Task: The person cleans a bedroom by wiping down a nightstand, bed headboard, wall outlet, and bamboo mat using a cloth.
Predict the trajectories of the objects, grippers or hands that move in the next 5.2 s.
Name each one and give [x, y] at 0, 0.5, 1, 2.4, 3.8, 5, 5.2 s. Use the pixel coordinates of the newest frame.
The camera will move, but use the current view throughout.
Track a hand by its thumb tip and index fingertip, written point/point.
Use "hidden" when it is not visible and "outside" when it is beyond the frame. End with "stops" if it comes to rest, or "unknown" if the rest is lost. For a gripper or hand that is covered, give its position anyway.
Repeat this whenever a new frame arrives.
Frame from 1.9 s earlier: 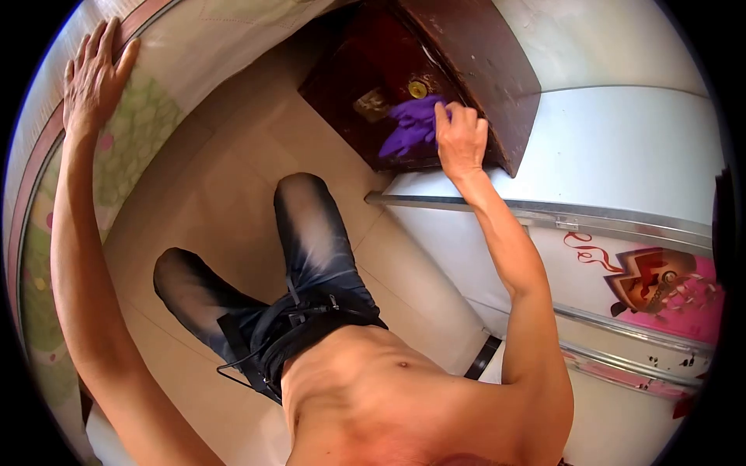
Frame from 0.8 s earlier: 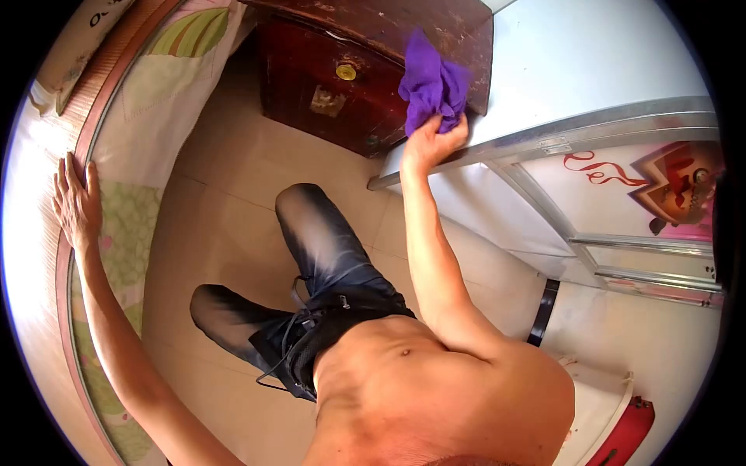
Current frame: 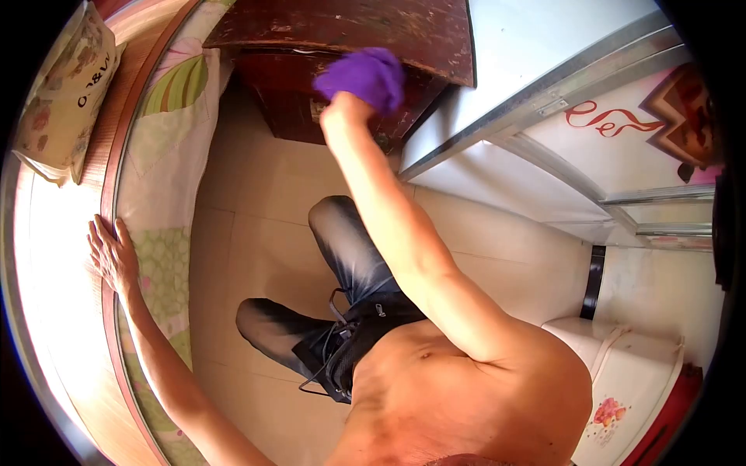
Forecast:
purple cloth: [362, 78] [439, 113] [403, 123] [434, 97] [384, 154] [344, 169] [321, 159]
left hand: [118, 222]/[94, 216] [119, 222]/[95, 216] [117, 222]/[94, 215] [117, 223]/[94, 215] [120, 215]/[100, 208] [119, 217]/[99, 206] [121, 208]/[102, 197]
right hand: [359, 57]/[361, 52] [436, 97]/[430, 101] [381, 112]/[386, 111] [419, 101]/[435, 94] [381, 163]/[385, 157] [346, 168]/[360, 160] [302, 175]/[308, 159]

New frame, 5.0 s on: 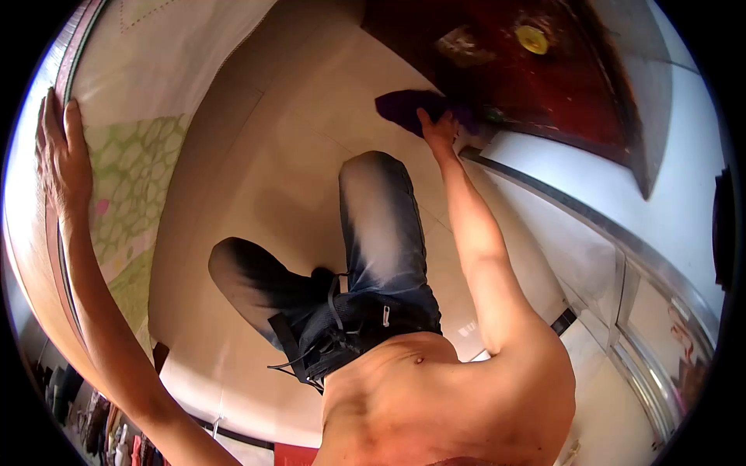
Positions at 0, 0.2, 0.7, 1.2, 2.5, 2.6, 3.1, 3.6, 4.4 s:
purple cloth: [417, 111] [397, 83] [422, 166] [464, 176] [338, 52] [298, 64] [363, 60] [266, 196] hidden
left hand: [71, 107]/[50, 89] [75, 94]/[56, 74] [81, 111]/[75, 78] [67, 121]/[64, 88] [90, 196]/[69, 191] [88, 198]/[67, 194] [91, 187]/[67, 191] [96, 178]/[69, 180] unknown
right hand: [422, 112]/[441, 111] [364, 90]/[380, 73] [431, 191]/[428, 172] [459, 189]/[461, 172] [322, 78]/[330, 56] [286, 88]/[286, 66] [359, 76]/[369, 57] [284, 196]/[270, 199] unknown

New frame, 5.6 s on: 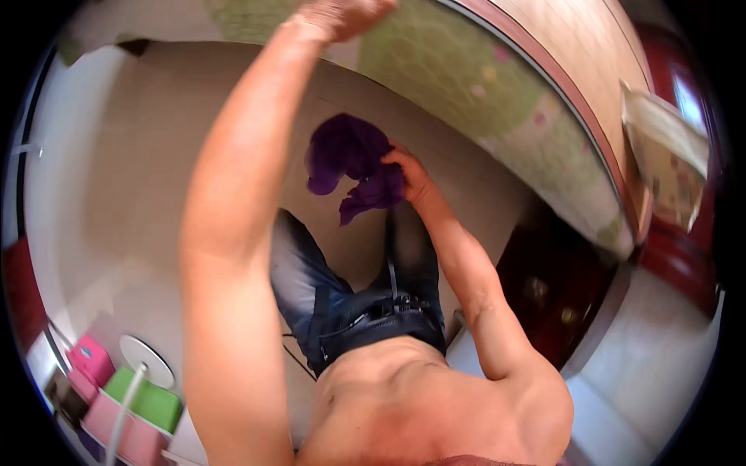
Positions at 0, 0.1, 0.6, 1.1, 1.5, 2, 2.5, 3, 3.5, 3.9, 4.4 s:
purple cloth: [353, 163] [372, 159] [546, 229] [690, 337] hidden hidden hidden hidden hidden hidden [680, 211]
white printed tote bag: [667, 157] [667, 157] [667, 157] [667, 157] [667, 157] [667, 157] [671, 139] [670, 142] [670, 142] [674, 146] [677, 149]
left hand: outside outside outside [684, 335]/[650, 318] unknown
right hand: [383, 158]/[366, 139] [412, 156]/[391, 133] [557, 234]/[550, 197] [678, 370]/[689, 330] unknown

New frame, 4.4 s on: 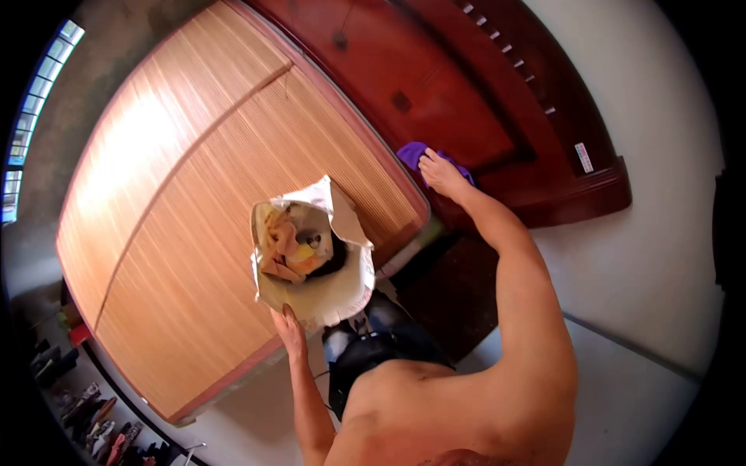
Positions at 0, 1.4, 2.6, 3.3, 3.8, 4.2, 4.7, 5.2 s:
purple cloth: [429, 162] [435, 204] [430, 388] [431, 397] [426, 389] [424, 369] [521, 350] [563, 103]
white printed tote bag: [312, 253] [316, 256] [325, 254] [507, 319] [486, 324] stops
left hand: [286, 305]/[278, 294] [287, 309]/[281, 297] [316, 327]/[312, 306] [505, 390]/[503, 384] [435, 381]/[438, 373] [258, 414]/[270, 399] [246, 378]/[251, 370] [248, 321]/[253, 321]
right hand: [429, 174]/[425, 165] [440, 224]/[443, 221] [438, 380]/[446, 374] [438, 390]/[440, 385] [427, 383]/[433, 377] [431, 360]/[437, 349] [548, 346]/[558, 322] [544, 121]/[564, 75]

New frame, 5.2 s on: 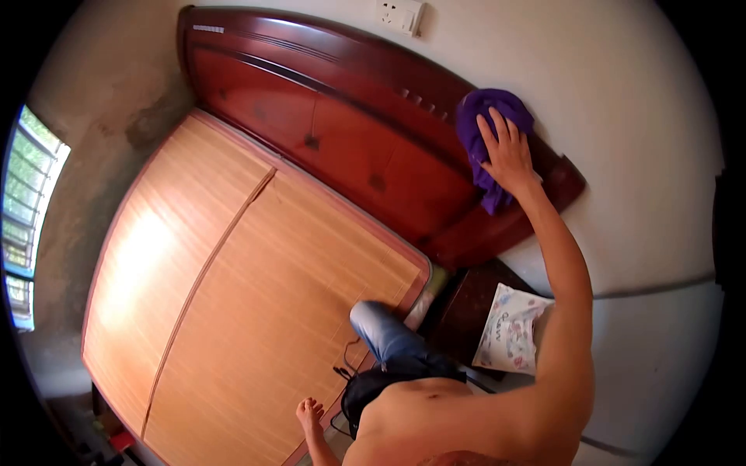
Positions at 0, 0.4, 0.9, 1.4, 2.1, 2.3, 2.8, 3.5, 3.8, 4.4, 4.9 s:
purple cloth: [492, 137] [443, 88] [376, 50] [357, 49] [299, 35] [282, 33] [247, 29] [214, 25] [202, 26] [190, 26] [197, 85]
left hand: [304, 397]/[308, 396] [266, 298]/[270, 301] [264, 348]/[268, 351] [258, 287]/[261, 292] [240, 231]/[231, 225] [228, 224]/[215, 218] [205, 197]/[193, 196] stops
right hand: [484, 156]/[484, 118] [431, 117]/[423, 68] [368, 55]/[364, 34] [345, 68]/[348, 22] [293, 48]/[289, 14] [276, 42]/[271, 12] [236, 31]/[236, 10] [201, 27]/[205, 11] [189, 26]/[194, 12] [176, 24]/[178, 16] [185, 82]/[185, 78]

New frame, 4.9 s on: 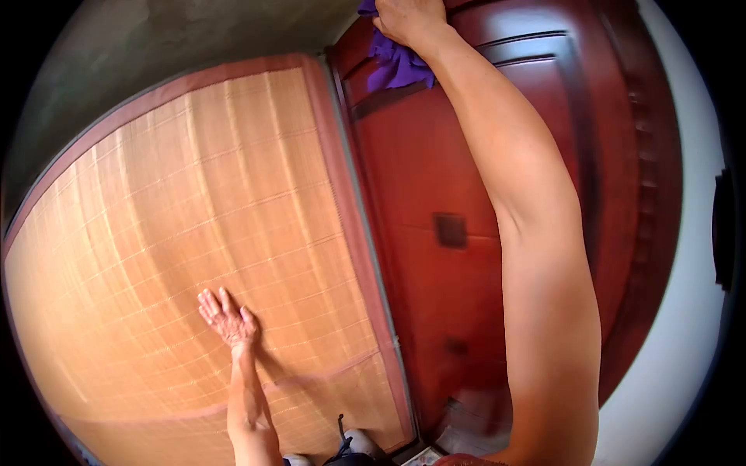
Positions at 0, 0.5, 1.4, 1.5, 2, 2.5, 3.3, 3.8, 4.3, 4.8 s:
purple cloth: [396, 52] [342, 152] [402, 382] [407, 396] [420, 456] outside outside outside outside [566, 451]
left hand: [240, 308]/[220, 289] [242, 305]/[222, 288] [247, 347]/[228, 332] [253, 363]/[234, 350] [293, 423]/[273, 409] outside outside outside outside outside/[418, 461]
right hand: [382, 13]/[390, 0] [334, 128]/[333, 119] [398, 387]/[403, 376] [402, 402]/[407, 391] [425, 446]/[426, 445] outside outside outside outside [554, 450]/[585, 448]

